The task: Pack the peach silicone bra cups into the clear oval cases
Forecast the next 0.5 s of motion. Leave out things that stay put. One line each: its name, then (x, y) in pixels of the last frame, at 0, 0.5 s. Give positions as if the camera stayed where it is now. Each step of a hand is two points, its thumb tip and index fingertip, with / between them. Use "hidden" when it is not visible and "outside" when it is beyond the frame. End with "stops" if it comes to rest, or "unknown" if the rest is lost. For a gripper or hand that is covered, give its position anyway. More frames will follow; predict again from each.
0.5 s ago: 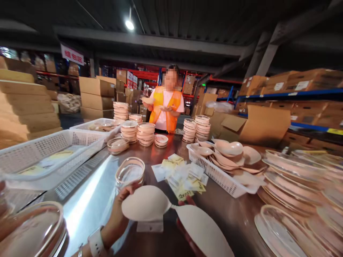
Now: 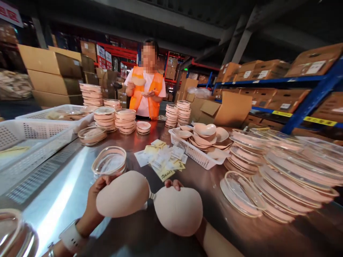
peach silicone bra cup pair: (152, 198) (147, 181)
left hand: (114, 182)/(107, 186) (124, 179)/(119, 173)

